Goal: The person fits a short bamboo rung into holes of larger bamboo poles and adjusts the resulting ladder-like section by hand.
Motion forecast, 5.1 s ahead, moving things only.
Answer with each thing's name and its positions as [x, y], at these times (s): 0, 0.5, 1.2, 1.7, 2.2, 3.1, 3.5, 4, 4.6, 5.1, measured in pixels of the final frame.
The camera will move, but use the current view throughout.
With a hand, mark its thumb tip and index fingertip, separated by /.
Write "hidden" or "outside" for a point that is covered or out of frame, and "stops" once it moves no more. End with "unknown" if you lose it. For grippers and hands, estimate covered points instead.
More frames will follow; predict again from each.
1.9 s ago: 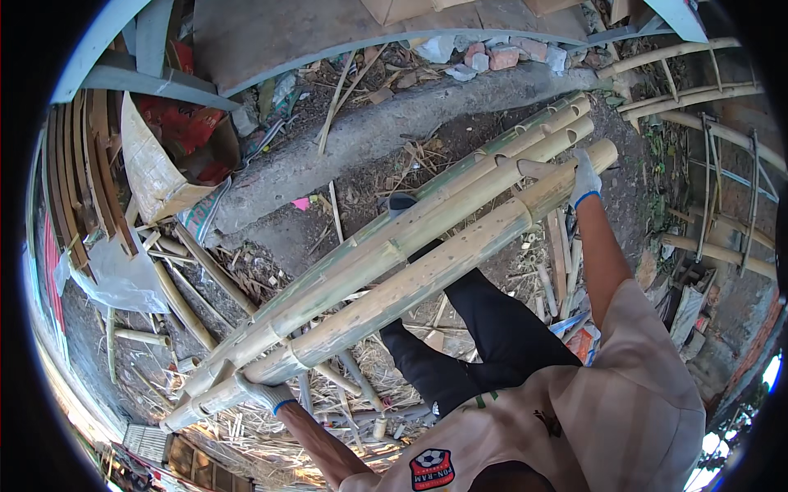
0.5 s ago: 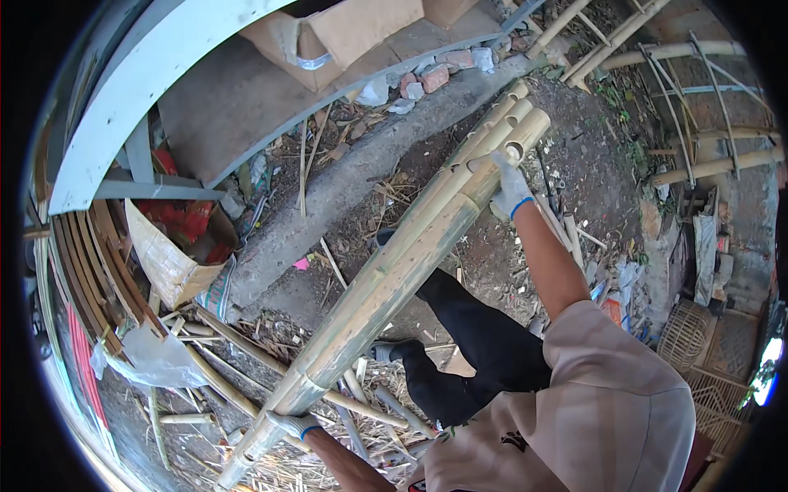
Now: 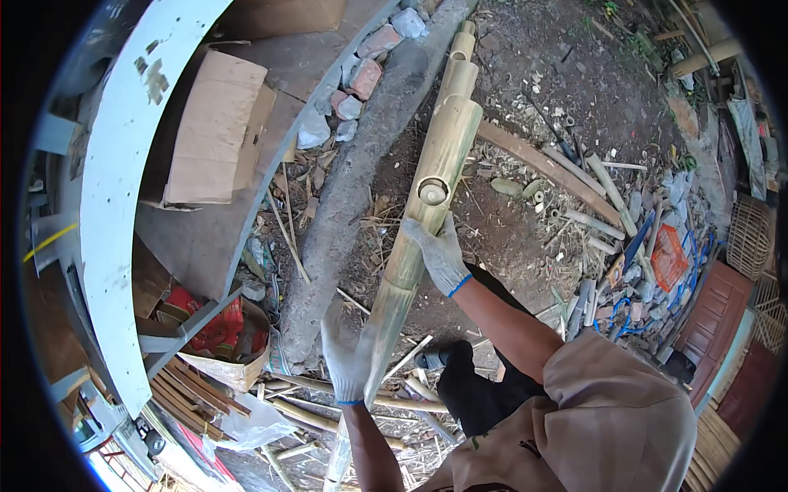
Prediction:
ladder-like bamboo frame: [404, 264] [384, 295] [388, 329] [365, 312] [366, 275] [361, 260] [362, 252] [337, 279] stops
left hand: [369, 325]/[338, 304] [424, 243]/[388, 232] [433, 254]/[392, 239] [405, 251]/[367, 234] [318, 211]/[297, 206] [292, 175]/[269, 188] [291, 172]/[268, 186] [420, 331]/[411, 339] [498, 352]/[483, 364] [529, 351]/[518, 362]
right hand: [414, 215]/[421, 204] [423, 186]/[405, 185] [442, 198]/[413, 181] [435, 211]/[402, 223] [489, 251]/[474, 262] [506, 277]/[509, 285] [519, 270]/[520, 277] [523, 257]/[525, 264] [523, 317]/[524, 284] [558, 318]/[550, 282]

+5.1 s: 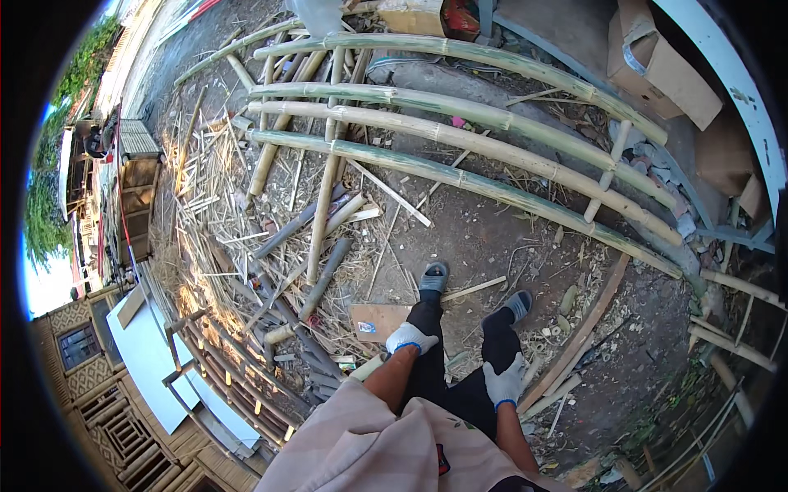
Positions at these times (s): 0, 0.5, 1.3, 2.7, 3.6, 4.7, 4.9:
left hand: [435, 336]/[409, 326] [438, 359]/[412, 363] [420, 364]/[394, 364] [423, 343]/[395, 326] [419, 354]/[388, 342] [418, 362]/[391, 358] [420, 363]/[394, 358]
right hand: [488, 362]/[524, 347] [503, 372]/[518, 369] [487, 376]/[492, 382] [467, 374]/[467, 381] [471, 378]/[472, 385] [478, 379]/[479, 386] [479, 381]/[481, 388]

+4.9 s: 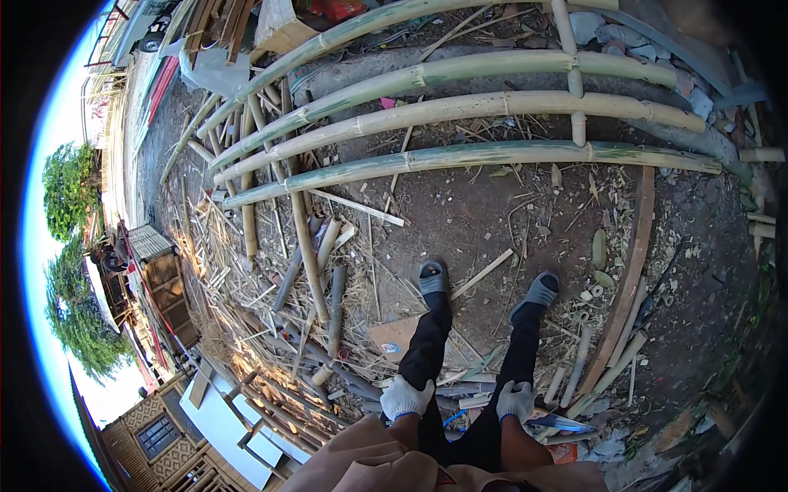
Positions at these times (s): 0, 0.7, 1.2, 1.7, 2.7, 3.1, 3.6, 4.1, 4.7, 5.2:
left hand: [427, 380]/[398, 382] [422, 380]/[393, 380] [423, 381]/[395, 381] [418, 378]/[389, 376] [415, 362]/[379, 350] [418, 370]/[381, 362] [418, 384]/[382, 381] [422, 392]/[392, 393] [432, 393]/[406, 399] [435, 392]/[409, 399]
right hand: [509, 379]/[514, 386] [504, 378]/[509, 385] [505, 378]/[510, 386] [502, 378]/[506, 386] [492, 377]/[494, 386] [497, 380]/[499, 388] [504, 381]/[508, 388] [510, 379]/[516, 387] [516, 376]/[523, 385] [519, 375]/[526, 385]

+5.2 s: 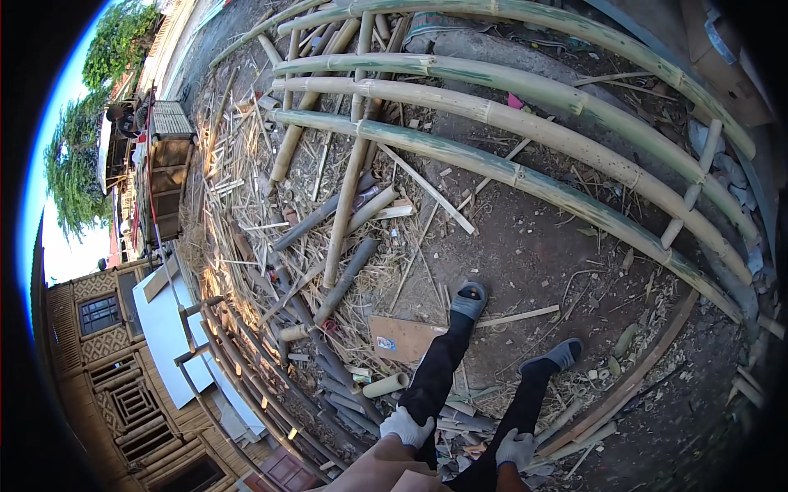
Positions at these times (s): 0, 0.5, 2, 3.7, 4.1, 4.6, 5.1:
ladder-like bamboo frame: [517, 108] [517, 108] [505, 115] [418, 189] [428, 166] [434, 147] [453, 136]
left hand: [432, 416]/[399, 410] [432, 415]/[399, 410] [434, 361]/[418, 367] [322, 98]/[327, 126] [336, 94]/[335, 129] [352, 83]/[347, 123] [364, 80]/[361, 122]
right hand: [515, 428]/[516, 438] [514, 428]/[515, 439] [636, 85]/[641, 56] [623, 284]/[636, 226] [626, 279]/[642, 223] [639, 270]/[660, 202] [407, 142]/[430, 102]

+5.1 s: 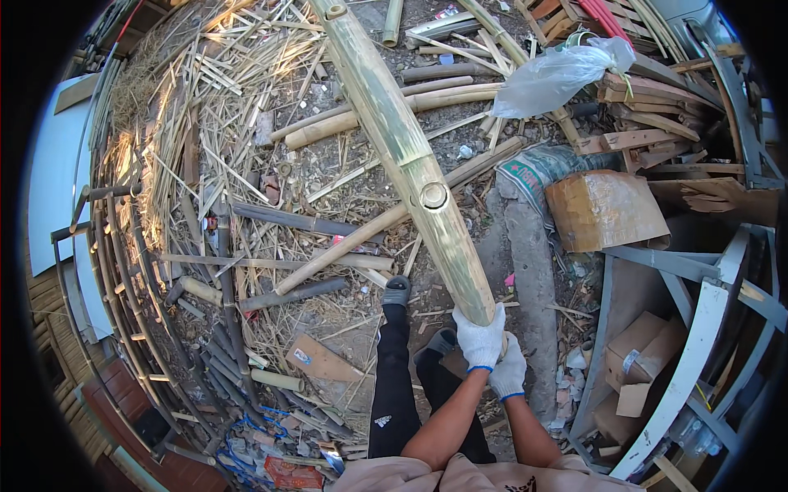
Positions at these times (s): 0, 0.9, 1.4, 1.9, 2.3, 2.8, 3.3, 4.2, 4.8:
ladder-like bamboo frame: [472, 295] [458, 302] [463, 303] [461, 304] [453, 306] [430, 279] [410, 251] [405, 248] [412, 243]
left hand: [499, 302]/[461, 297] [488, 309]/[453, 303] [488, 308]/[454, 303] [488, 309]/[453, 303] [478, 313]/[446, 306] [382, 273]/[378, 263] [405, 216]/[396, 178] [409, 207]/[396, 196] [388, 217]/[381, 198]

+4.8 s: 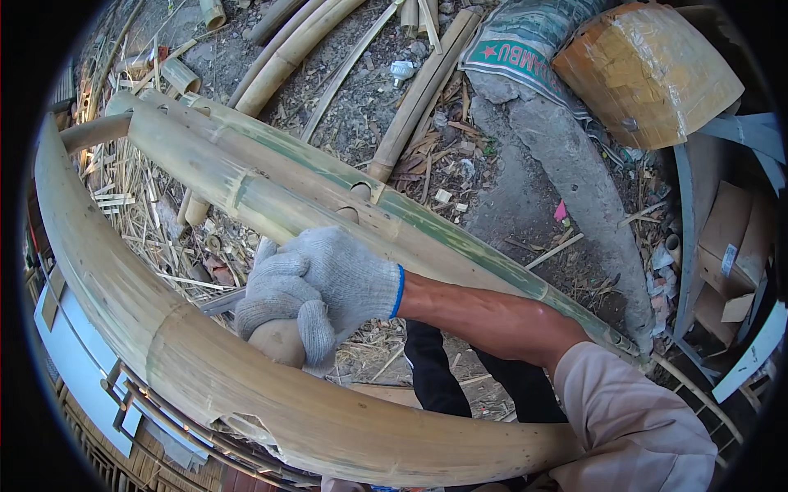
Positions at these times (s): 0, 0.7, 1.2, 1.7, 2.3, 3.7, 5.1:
ladder-like bamboo frame: [369, 326] [396, 364] [423, 355] [460, 333] [470, 309] [458, 274] [466, 279]
left hand: [302, 308]/[273, 280] [325, 285]/[321, 251] [321, 306]/[330, 262] [333, 247]/[341, 215] [378, 240]/[359, 205] [370, 211]/[365, 179] [370, 304]/[333, 272]
right hand: [292, 340]/[261, 304] [325, 311]/[288, 283] [330, 294]/[300, 254] [342, 267]/[318, 220] unknown

